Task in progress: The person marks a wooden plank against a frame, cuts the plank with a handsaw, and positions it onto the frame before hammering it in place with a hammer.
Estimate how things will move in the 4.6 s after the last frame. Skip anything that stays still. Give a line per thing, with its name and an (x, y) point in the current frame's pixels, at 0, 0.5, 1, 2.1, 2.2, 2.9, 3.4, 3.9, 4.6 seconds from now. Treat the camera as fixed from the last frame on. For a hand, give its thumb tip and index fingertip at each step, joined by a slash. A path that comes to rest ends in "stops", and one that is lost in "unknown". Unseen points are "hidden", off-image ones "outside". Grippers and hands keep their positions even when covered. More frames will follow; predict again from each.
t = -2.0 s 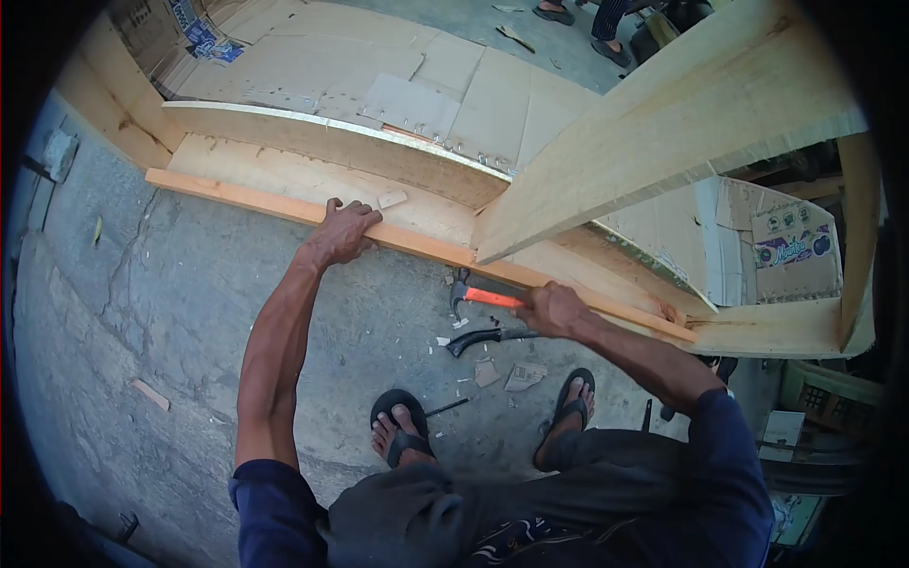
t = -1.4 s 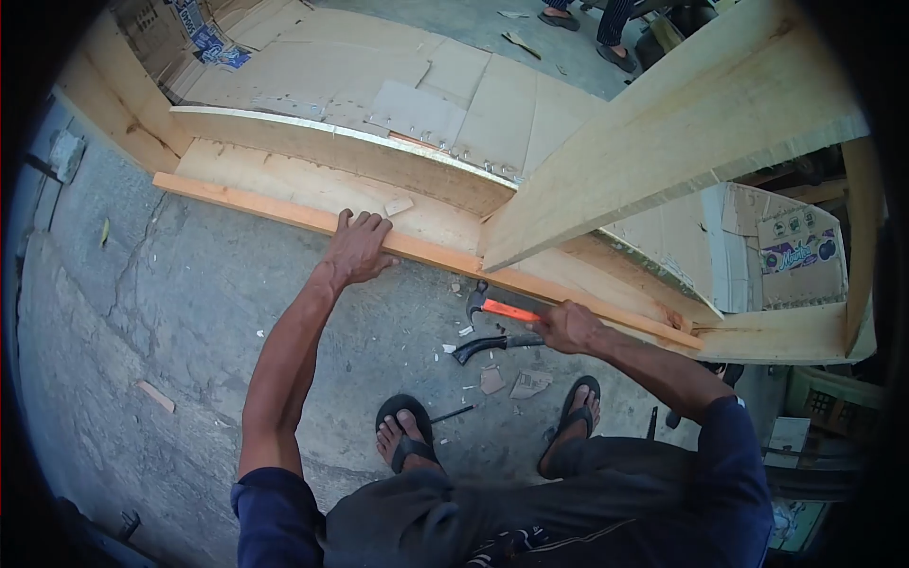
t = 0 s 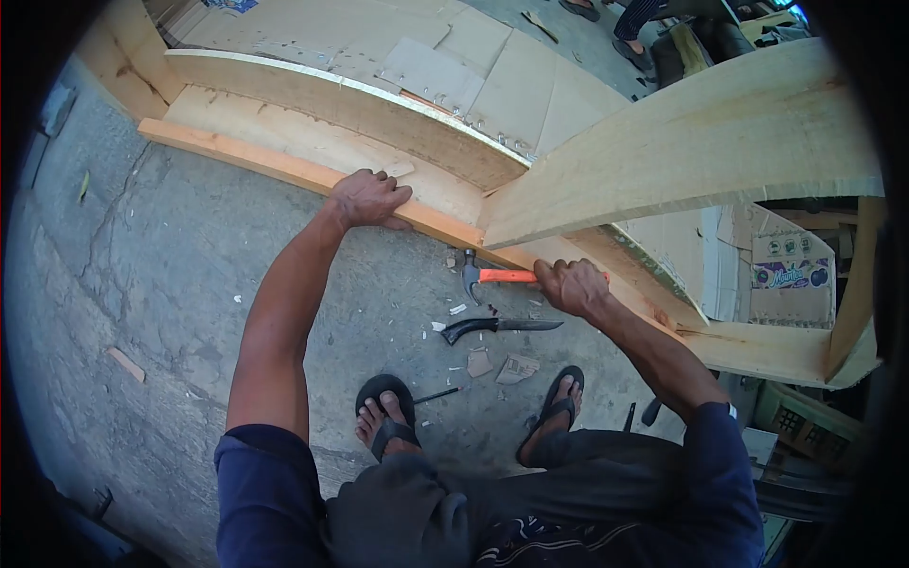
claw hammer with orange handle: (504, 275) (451, 279) (107, 376) (339, 306) (469, 334) (547, 400) (431, 359) (440, 322) (614, 337)
long narrow wooden plank: (432, 220) (386, 203) (343, 173) (383, 194) (405, 205) (454, 232) (426, 219) (419, 214) (493, 253)
left hand: (405, 226)/(392, 193) (350, 185)/(310, 159) (295, 153)/(254, 161) (302, 149)/(251, 157) (311, 152)/(259, 148) (440, 236)/(431, 205) (351, 198)/(356, 174) (352, 199)/(355, 175) (397, 227)/(403, 191)
right hand: (518, 328)/(534, 314) (470, 310)/(488, 301) (130, 311)/(131, 287) (388, 310)/(412, 288) (512, 347)/(533, 330) (575, 381)/(583, 369) (469, 380)/(482, 367) (461, 336)/(478, 331) (626, 359)/(628, 358)

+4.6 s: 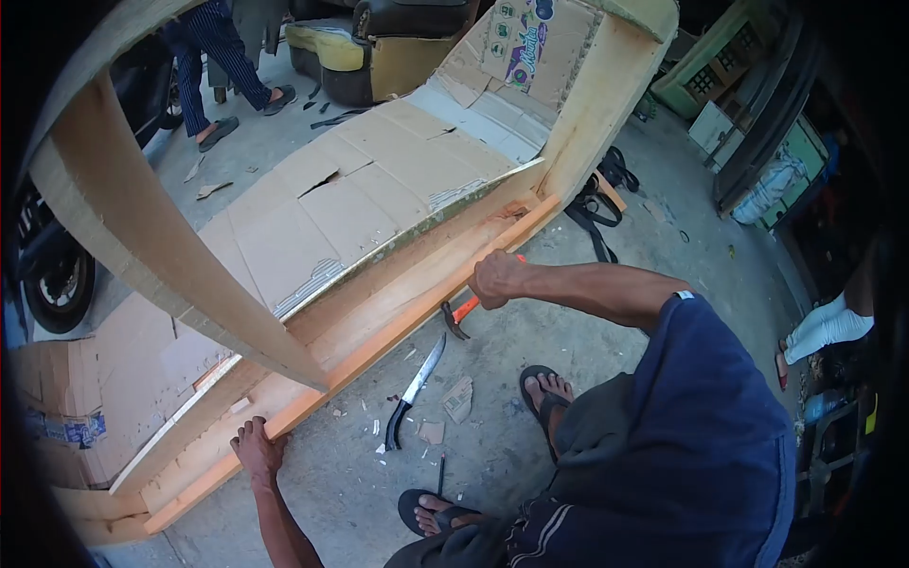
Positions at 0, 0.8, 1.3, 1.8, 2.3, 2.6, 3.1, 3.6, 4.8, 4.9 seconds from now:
claw hammer with orange handle: (466, 307) (559, 185) (562, 191) (558, 191) (568, 196) (571, 192) (566, 267) (531, 313) stops
long narrow wooden plank: (361, 358) (336, 369) (336, 374) (328, 383) (331, 384) (332, 381) (343, 376) (353, 378) stops
left hand: (288, 440)/(264, 422) (467, 290)/(454, 270) (469, 290)/(454, 275) (468, 290)/(455, 275) (468, 290)/(455, 276) (468, 289)/(455, 275) (467, 289)/(458, 272) (380, 426)/(373, 421) (327, 399)/(318, 409) (336, 407)/(326, 415)
right hand: (495, 304)/(499, 298) (572, 200)/(575, 202) (575, 196)/(575, 199) (576, 201)/(578, 203) (582, 206)/(585, 211) (587, 200)/(590, 204) (571, 280)/(574, 295) (536, 325)/(542, 337) stops

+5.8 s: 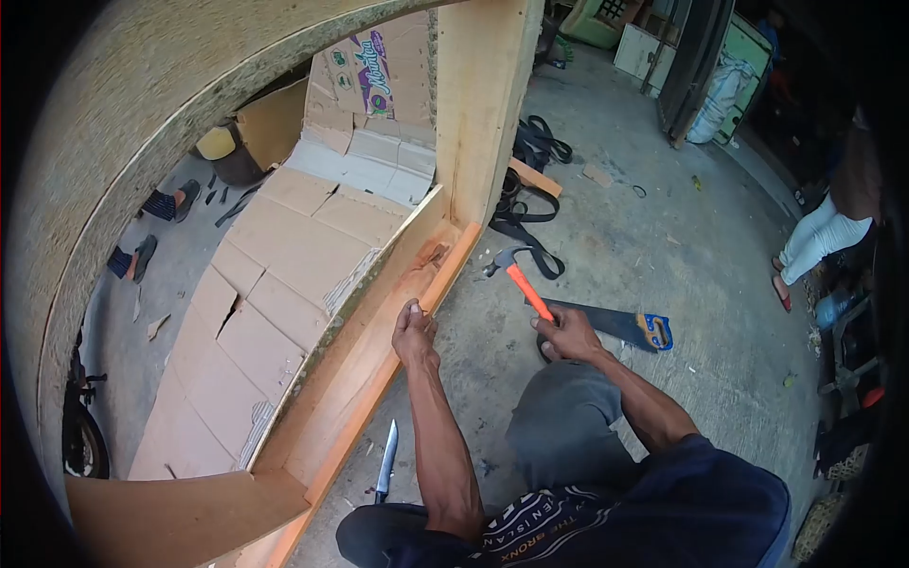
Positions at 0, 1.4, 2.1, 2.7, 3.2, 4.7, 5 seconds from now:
claw hammer with orange handle: (525, 287) (471, 224) (491, 203) (498, 208) (495, 220) (485, 217) (483, 219)
left hand: (418, 300)/(417, 295) (439, 246)/(438, 252) (454, 237)/(452, 242) (468, 228)/(464, 231) (472, 233)/(467, 235) (446, 267)/(442, 266) (445, 268)/(441, 265)
right hand: (533, 319)/(541, 323) (488, 223)/(494, 224) (513, 215)/(517, 219) (522, 216)/(525, 214) (521, 223)/(524, 215) (511, 215)/(513, 206) (510, 214)/(513, 205)

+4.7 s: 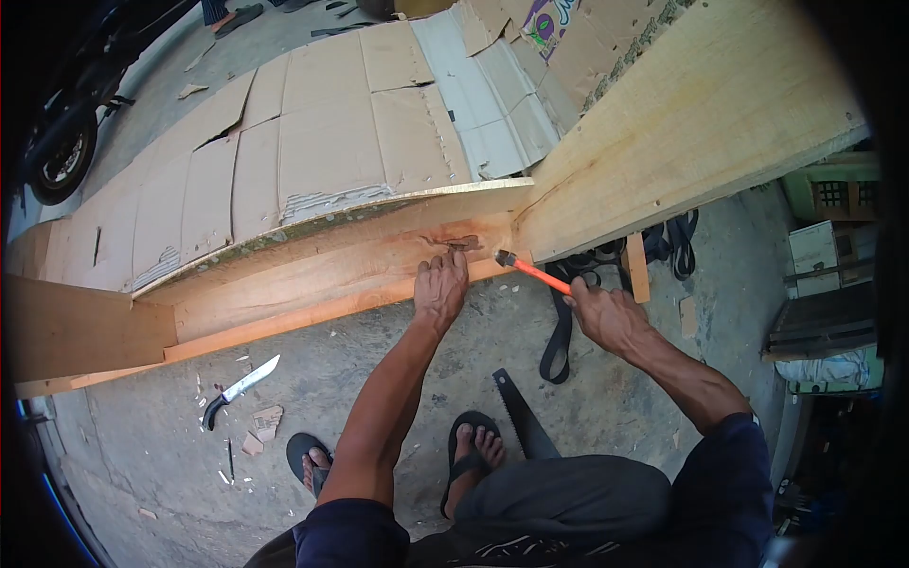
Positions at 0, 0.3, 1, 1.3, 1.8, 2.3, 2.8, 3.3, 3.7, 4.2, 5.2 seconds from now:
claw hammer with orange handle: (537, 274) (532, 275) (526, 267) (513, 273) (555, 264) (544, 278) (567, 309) (538, 270) (547, 282) (485, 396) (195, 435)
long narrow wooden plank: (281, 322) (281, 322) (281, 322) (281, 322) (281, 322) (281, 322) (281, 322) (281, 322) (281, 322) (281, 322) (235, 316)
left hand: (455, 269)/(453, 264) (454, 270)/(453, 263) (454, 270)/(453, 263) (455, 271)/(455, 262) (451, 279)/(454, 261) (450, 276)/(453, 265) (451, 280)/(455, 263) (453, 270)/(455, 257) (454, 280)/(456, 268) (430, 284)/(435, 262) (161, 369)/(148, 351)
right hand: (564, 304)/(578, 296) (565, 302)/(579, 296) (567, 299)/(582, 293) (556, 302)/(576, 295) (575, 296)/(591, 289) (575, 307)/(587, 300) (567, 305)/(580, 295) (569, 301)/(584, 294) (569, 313)/(584, 310) (499, 420)/(500, 426) (204, 444)/(217, 430)

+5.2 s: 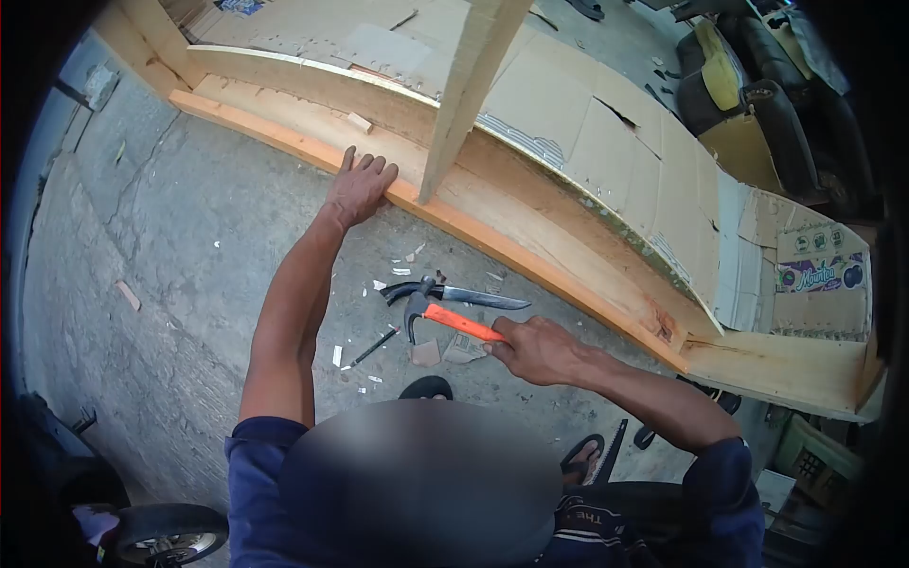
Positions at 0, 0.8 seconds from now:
claw hammer with orange handle: (457, 322) (420, 270)
long narrow wooden plank: (426, 210) (364, 201)
right hand: (494, 346)/(509, 340) (440, 298)/(466, 300)

